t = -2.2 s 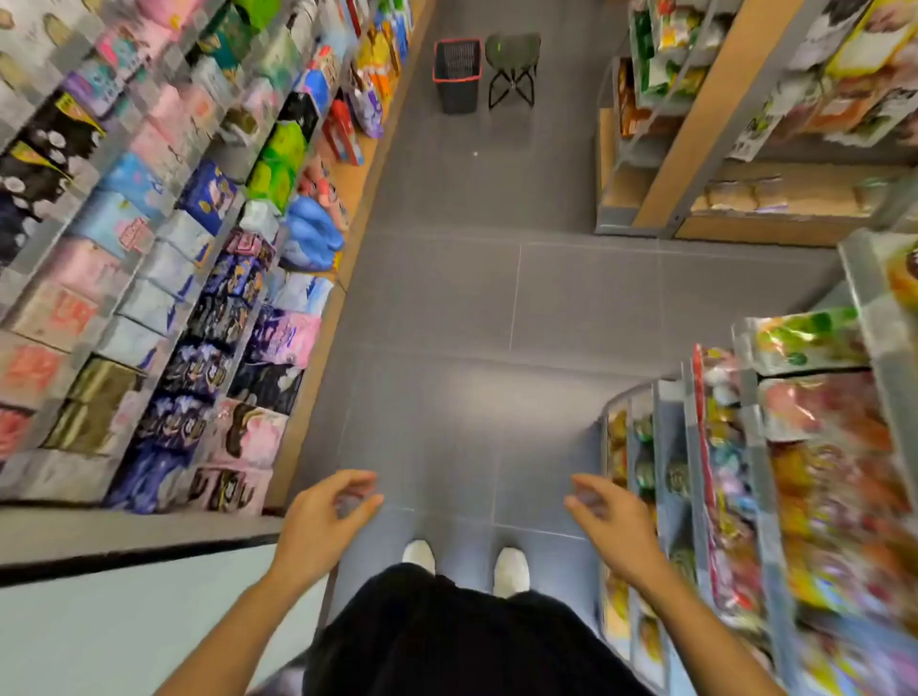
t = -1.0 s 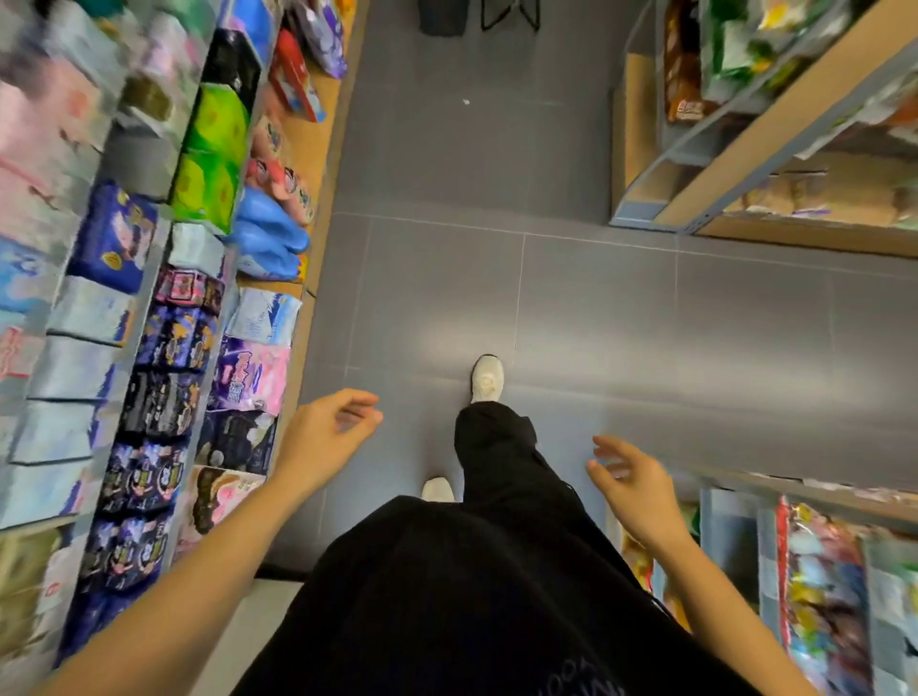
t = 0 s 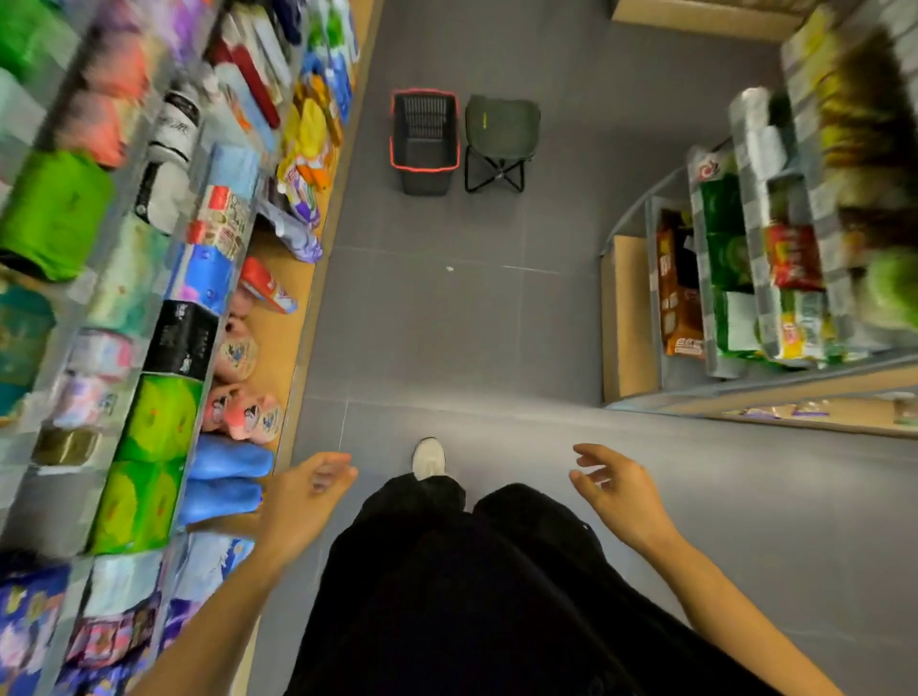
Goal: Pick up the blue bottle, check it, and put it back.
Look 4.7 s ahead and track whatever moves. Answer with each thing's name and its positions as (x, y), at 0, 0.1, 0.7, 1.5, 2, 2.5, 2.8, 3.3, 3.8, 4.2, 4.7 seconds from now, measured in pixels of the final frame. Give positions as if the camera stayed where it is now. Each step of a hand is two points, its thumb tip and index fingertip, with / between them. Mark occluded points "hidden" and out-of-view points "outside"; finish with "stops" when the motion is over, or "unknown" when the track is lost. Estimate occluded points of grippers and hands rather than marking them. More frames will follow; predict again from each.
small blue bottle with white cap: hidden hidden (335, 93) (335, 93) (335, 93) (335, 93) (335, 93) (335, 93) (336, 90) (353, 48) (378, 41)
left hand: (350, 474)/(351, 464) (362, 414)/(362, 404) (434, 168)/(437, 154) outside outside outside outside (373, 59)/(371, 61) (369, 84)/(366, 89) (367, 57)/(338, 59) (384, 43)/(368, 42)
right hand: (572, 473)/(574, 449) (578, 436)/(579, 417) (594, 208)/(593, 201) outside outside outside outside (349, 47)/(331, 46) (338, 82)/(324, 84) (351, 36)/(338, 27) (371, 21)/(358, 14)

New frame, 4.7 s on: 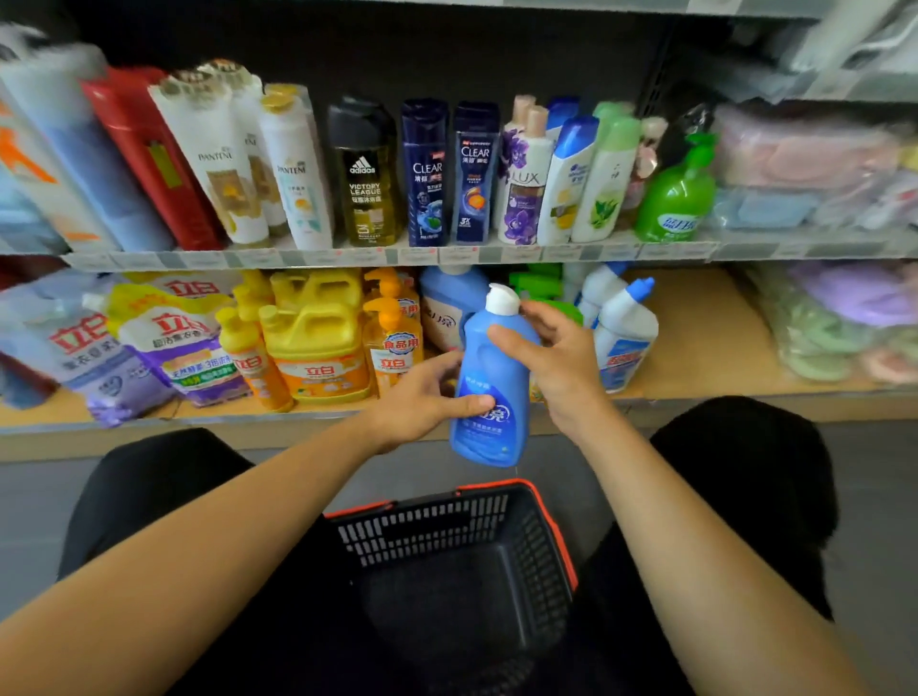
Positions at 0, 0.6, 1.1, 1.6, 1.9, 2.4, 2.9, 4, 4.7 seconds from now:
small blue bottle with white cap: (492, 382) (552, 427) (537, 537) (526, 535) (540, 550) (488, 402) (455, 389) (467, 418) (471, 409)
left hand: (490, 398)/(492, 364) (541, 428)/(540, 410) (494, 449)/(495, 404) (481, 456)/(483, 435) (470, 450)/(489, 425) (470, 464)/(475, 429) (432, 413)/(408, 396) (455, 418)/(459, 386) (449, 439)/(445, 415)
right hand: (492, 336)/(503, 305) (544, 390)/(552, 354) (521, 488)/(493, 433) (493, 507)/(504, 443) (517, 502)/(503, 431) (501, 364)/(504, 330) (502, 384)/(506, 400) (466, 436)/(461, 384) (478, 408)/(486, 369)

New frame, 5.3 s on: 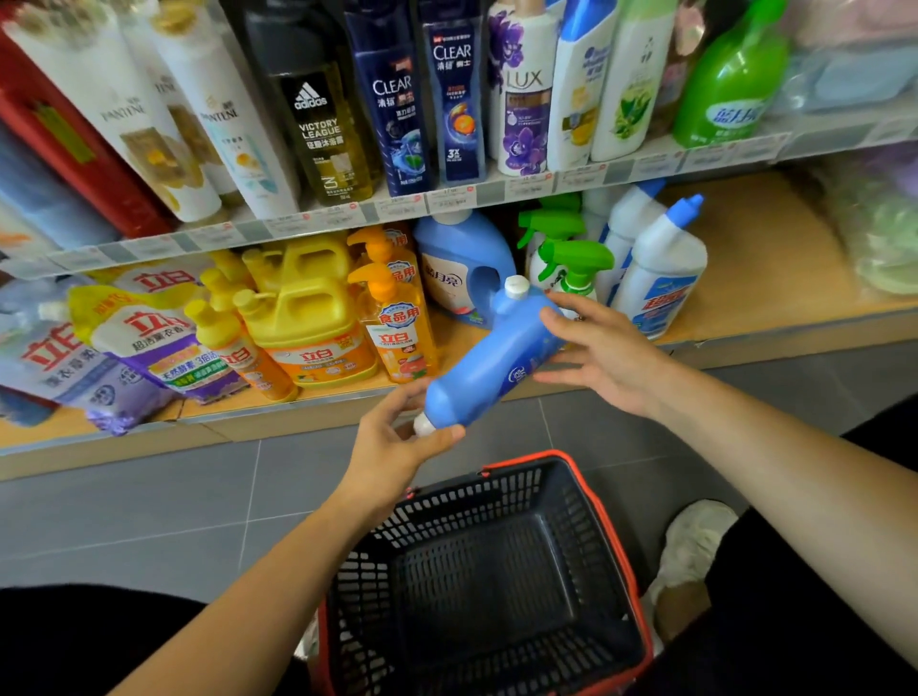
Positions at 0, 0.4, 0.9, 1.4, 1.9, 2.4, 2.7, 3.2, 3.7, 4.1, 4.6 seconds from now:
small blue bottle with white cap: (492, 366) (487, 361) (433, 419) (430, 436) (409, 453) stops
small blue bottle with white cap: (514, 297) (514, 297) (514, 324) (515, 330) (497, 357) (453, 402) (462, 394) (448, 413) (452, 406) (449, 407) (451, 381)
left hand: (464, 433)/(440, 388) (454, 416)/(431, 373) (429, 422)/(419, 397) (428, 461)/(419, 426) (457, 404)/(440, 370) (467, 435)/(446, 388) (465, 430)/(441, 389) (449, 436)/(446, 402) (461, 430)/(442, 395) (463, 429)/(449, 399) (452, 393)/(448, 371)
right hand: (540, 318)/(536, 302) (542, 313)/(528, 323) (521, 327)/(518, 298) (510, 316)/(516, 302) (499, 320)/(513, 315) (473, 344)/(482, 330) (478, 339)/(497, 344) (480, 356)/(461, 334) (496, 322)/(480, 333) (483, 351)/(467, 316) (485, 371)/(479, 346)

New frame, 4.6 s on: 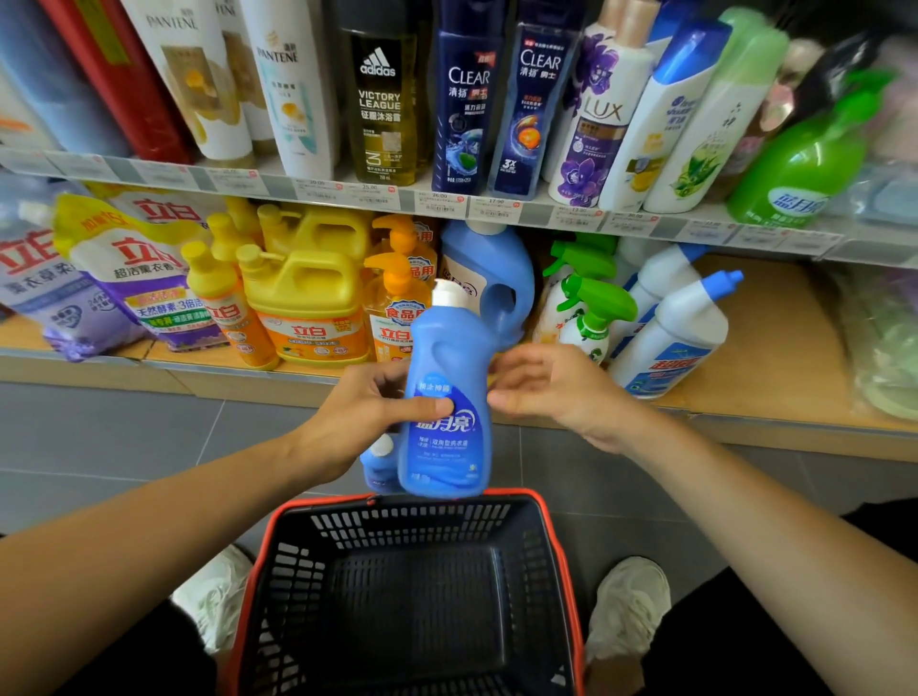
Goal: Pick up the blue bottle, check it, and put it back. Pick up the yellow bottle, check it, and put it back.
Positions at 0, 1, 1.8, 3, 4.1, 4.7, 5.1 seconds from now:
small blue bottle with white cap: (446, 396) (470, 365) (487, 388) (455, 340) (481, 441) (473, 446) (495, 440)
yellow-orange pump bottle of dish soap: (396, 311) (396, 311) (396, 311) (396, 311) (396, 311) (395, 327) (417, 319)
left hand: (450, 413)/(448, 387) (444, 391)/(443, 340) (475, 425)/(467, 364) (418, 336)/(396, 290) (406, 316)/(401, 250) (406, 313)/(398, 290) (422, 269)/(415, 249)
right hand: (488, 397)/(487, 369) (499, 390)/(501, 319) (481, 359)/(489, 351) (479, 395)/(482, 331) (487, 432)/(485, 417) (483, 449)/(480, 419) (430, 369)/(457, 291)

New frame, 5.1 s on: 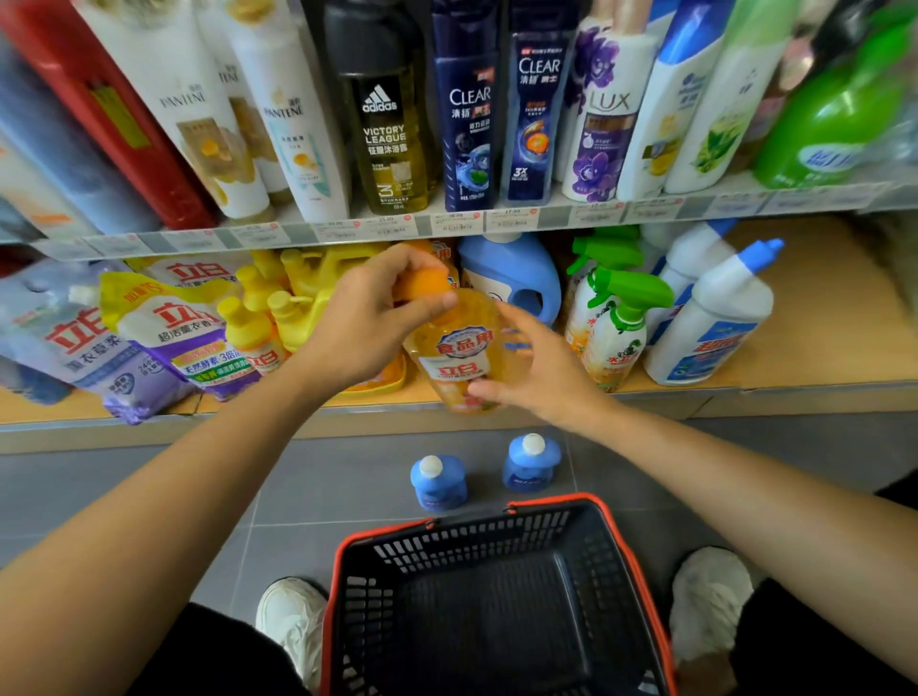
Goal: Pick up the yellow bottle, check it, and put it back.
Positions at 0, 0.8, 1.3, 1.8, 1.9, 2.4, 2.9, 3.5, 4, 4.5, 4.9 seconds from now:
yellow-orange pump bottle of dish soap: (455, 344) (562, 375) (579, 365) hidden hidden hidden (548, 434) (598, 350) (537, 368) (579, 413) (564, 422)
left hand: (451, 294)/(441, 274) (485, 383)/(475, 361) (468, 370)/(476, 311) (457, 329)/(468, 280) (460, 336)/(460, 284) (453, 319)/(464, 286) (451, 335)/(469, 311) (504, 443)/(474, 397) (468, 369)/(432, 321) (516, 412)/(502, 341) (477, 366)/(492, 339)
right hand: (471, 389)/(486, 307) (506, 418)/(495, 334) (495, 413)/(490, 311) (508, 429)/(471, 367) (493, 426)/(469, 346) (497, 418)/(474, 334) (511, 383)/(499, 328) (552, 304)/(542, 301) (545, 345)/(561, 339) (500, 448)/(491, 349) (505, 450)/(496, 347)

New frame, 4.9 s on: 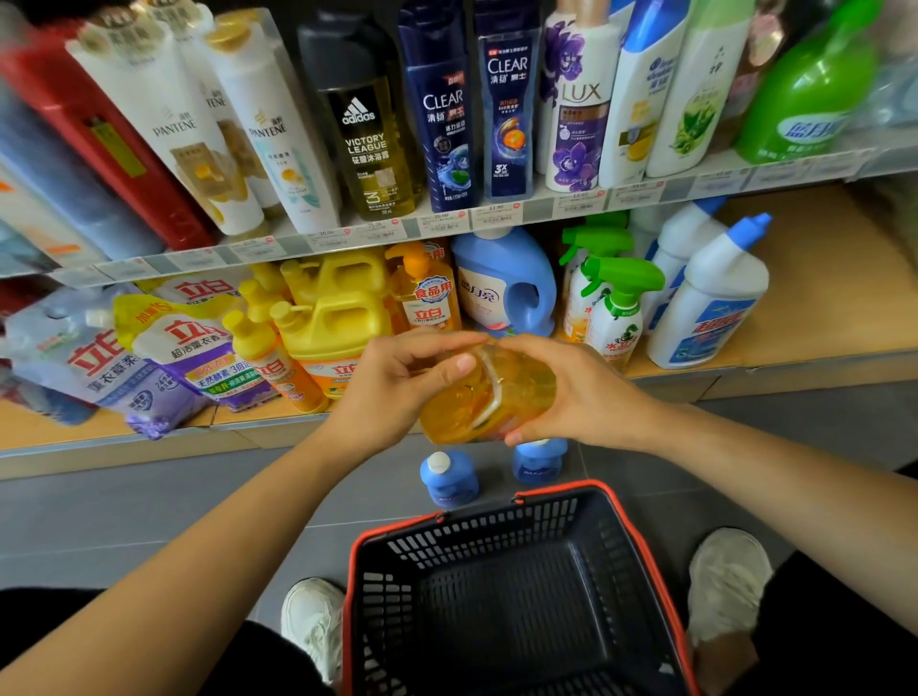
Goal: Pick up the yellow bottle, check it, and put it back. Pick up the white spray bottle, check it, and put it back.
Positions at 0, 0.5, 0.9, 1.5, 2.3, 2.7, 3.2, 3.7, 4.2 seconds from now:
yellow-orange pump bottle of dish soap: (486, 392) (510, 354) (513, 358) (522, 364) (507, 332) (465, 345) (466, 362) (488, 405) (489, 446)
white spray bottle with green trigger: (614, 316) (614, 316) (614, 316) (614, 316) (614, 316) (614, 316) (599, 282) (639, 296) (644, 319)
left hand: (466, 358)/(481, 332) (496, 400)/(497, 337) (468, 375)/(474, 356) (458, 391)/(448, 366) (439, 382)/(444, 375) (414, 314)/(406, 310) (465, 329)/(454, 312) (487, 369)/(477, 352) (477, 436)/(473, 420)
right hand: (501, 439)/(488, 340) (505, 400)/(514, 316) (508, 401)/(513, 318) (525, 359)/(529, 302) (559, 321)/(576, 313) (521, 402)/(523, 401) (614, 296)/(642, 257) (613, 300)/(614, 263) (590, 324)/(588, 299)

